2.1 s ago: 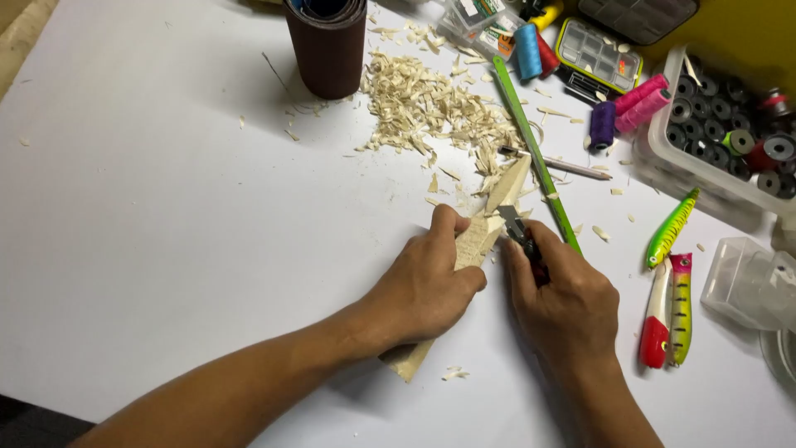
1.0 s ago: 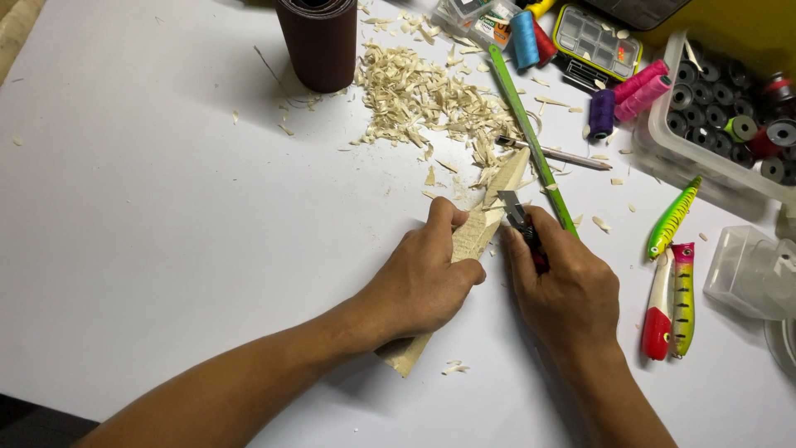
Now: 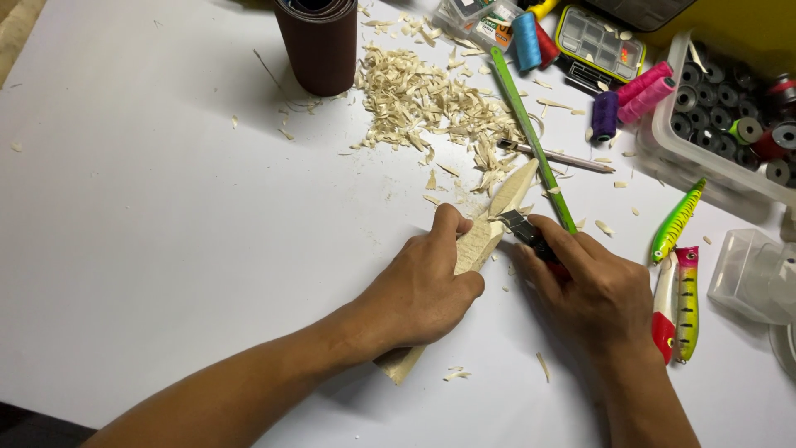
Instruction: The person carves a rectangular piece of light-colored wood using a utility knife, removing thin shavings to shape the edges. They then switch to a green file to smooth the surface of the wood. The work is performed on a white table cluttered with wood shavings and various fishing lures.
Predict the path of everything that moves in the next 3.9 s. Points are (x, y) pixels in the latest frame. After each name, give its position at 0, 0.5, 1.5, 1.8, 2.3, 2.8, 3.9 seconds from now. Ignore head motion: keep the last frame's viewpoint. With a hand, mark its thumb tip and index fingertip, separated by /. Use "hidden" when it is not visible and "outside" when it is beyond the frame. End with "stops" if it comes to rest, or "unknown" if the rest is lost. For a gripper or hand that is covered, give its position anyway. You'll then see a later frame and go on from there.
red and black utility knife: (545, 251) (553, 261) (533, 248) (533, 245) (534, 246) (533, 251) (545, 235)
left hand: (468, 278)/(463, 240) (455, 292)/(464, 264) (461, 283)/(460, 248) (465, 283)/(461, 241) (467, 281)/(459, 243) (466, 280)/(459, 239) (474, 272)/(460, 233)
right hand: (520, 249)/(534, 220) (533, 258)/(541, 228) (510, 242)/(528, 209) (512, 243)/(526, 210) (514, 244)/(524, 213) (511, 249)/(523, 214) (520, 230)/(534, 205)

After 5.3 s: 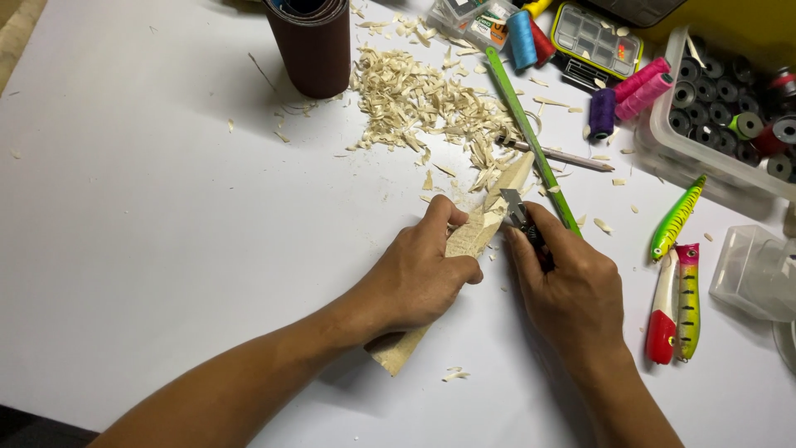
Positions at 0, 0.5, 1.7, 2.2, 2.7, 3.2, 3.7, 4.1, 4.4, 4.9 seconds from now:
red and black utility knife: (535, 239) (531, 246) (530, 250) (534, 240) (530, 248) (536, 248) (530, 244) (520, 243) (518, 237) (525, 237)
right hand: (511, 235)/(525, 205) (507, 242)/(522, 215) (507, 247)/(518, 220) (513, 231)/(526, 207) (508, 244)/(518, 218) (508, 242)/(520, 215) (542, 262)/(530, 224) (526, 253)/(528, 251) (530, 256)/(532, 255) (524, 252)/(529, 242)

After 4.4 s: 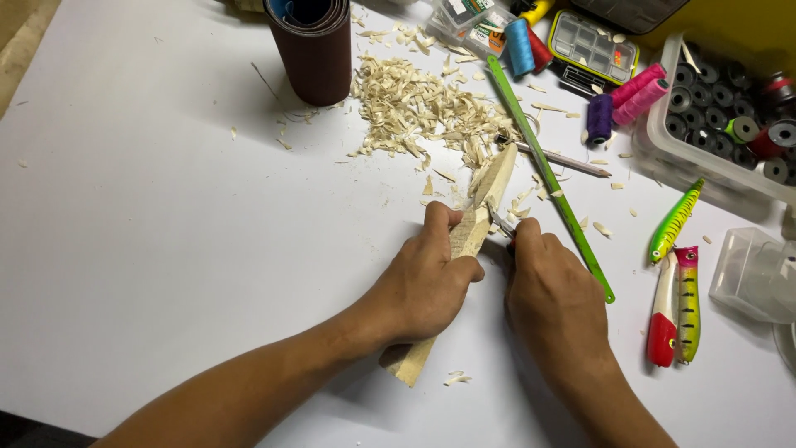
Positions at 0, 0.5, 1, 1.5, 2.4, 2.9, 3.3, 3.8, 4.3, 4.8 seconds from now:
red and black utility knife: (516, 240) (524, 240) (530, 243) (515, 246) (510, 242) (522, 244) (537, 242) (528, 240) stops
right hand: (528, 259)/(530, 258) (523, 255)/(527, 245) (533, 264)/(526, 247) (519, 259)/(529, 258) (532, 254)/(517, 252) (526, 264)/(522, 235) (515, 248)/(530, 224) (525, 253)/(527, 229) (527, 256)/(524, 247) (524, 259)/(520, 255)

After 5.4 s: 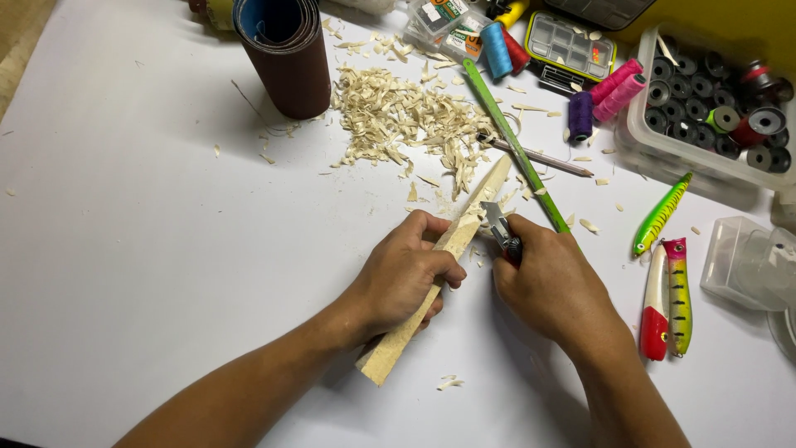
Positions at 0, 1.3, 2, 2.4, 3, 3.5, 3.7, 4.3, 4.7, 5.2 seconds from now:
light-colored carved wood piece: (439, 265) (439, 266) (442, 266) (448, 271) (453, 268) (450, 261) (433, 248) (424, 234) (434, 257) (428, 270)
red and black utility knife: (512, 248) (511, 254) (517, 259) (526, 268) (533, 247) (567, 235) (563, 242) (516, 245) (516, 245) (532, 263)
left hand: (452, 274)/(450, 235) (463, 284)/(448, 241) (462, 287)/(445, 245) (454, 290)/(445, 244) (457, 292)/(452, 246) (438, 294)/(446, 237) (408, 267)/(431, 205) (419, 269)/(470, 229) (432, 283)/(443, 185) (430, 285)/(451, 218)
right hand: (509, 261)/(503, 261) (510, 267)/(501, 258) (510, 268)/(505, 270) (508, 272)/(507, 278) (485, 226)/(501, 227) (534, 227)/(541, 184) (518, 237)/(528, 178) (493, 246)/(500, 212) (496, 240)/(491, 203) (550, 227)/(554, 204)

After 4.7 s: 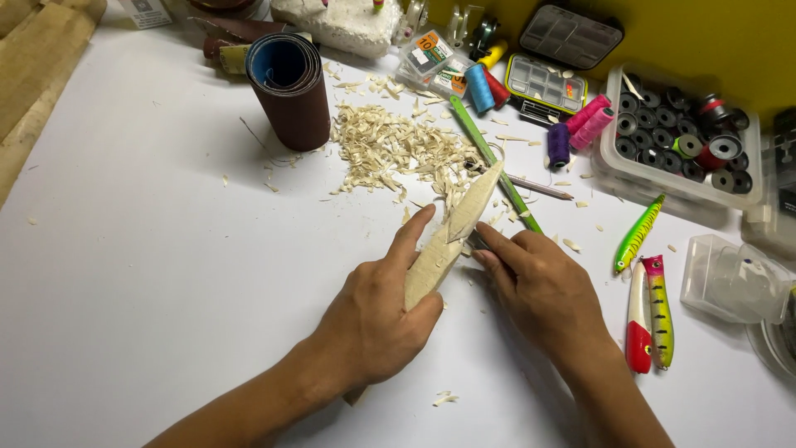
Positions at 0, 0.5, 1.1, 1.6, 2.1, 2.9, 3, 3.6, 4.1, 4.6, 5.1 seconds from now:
red and black utility knife: (502, 263) (518, 280) (514, 265) (499, 290) (485, 287) (477, 276) (478, 274) (487, 272) (488, 277) (491, 282) (486, 276)
left hand: (423, 297)/(432, 208) (421, 300)/(440, 238) (418, 294)/(423, 241) (469, 300)/(427, 242) (456, 286)/(418, 268) (456, 274)/(413, 283) (456, 273)/(411, 280) (465, 268)/(412, 291) (470, 283)/(411, 287) (472, 289)/(411, 292) (466, 279)/(411, 285)
right hand: (483, 258)/(478, 224) (533, 246)/(537, 224) (508, 280)/(508, 255) (501, 294)/(504, 299) (473, 281)/(495, 293) (469, 264)/(493, 280) (474, 255)/(491, 277) (479, 273)/(494, 283) (472, 274)/(500, 286) (462, 280)/(488, 282) (477, 268)/(470, 258)

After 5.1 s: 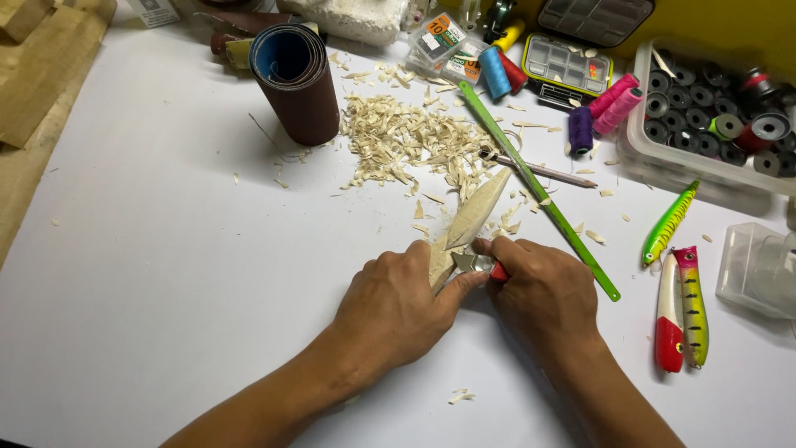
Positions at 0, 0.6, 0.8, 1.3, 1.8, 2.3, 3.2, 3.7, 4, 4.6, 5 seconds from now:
right hand: (492, 261)/(485, 251) (509, 255)/(491, 247) (516, 253)/(500, 253) (523, 248)/(503, 247) (498, 263)/(509, 271) (488, 261)/(492, 254) (516, 260)/(523, 274) (522, 256)/(521, 273) (522, 257)/(525, 270) (512, 246)/(522, 274) (514, 262)/(516, 284)

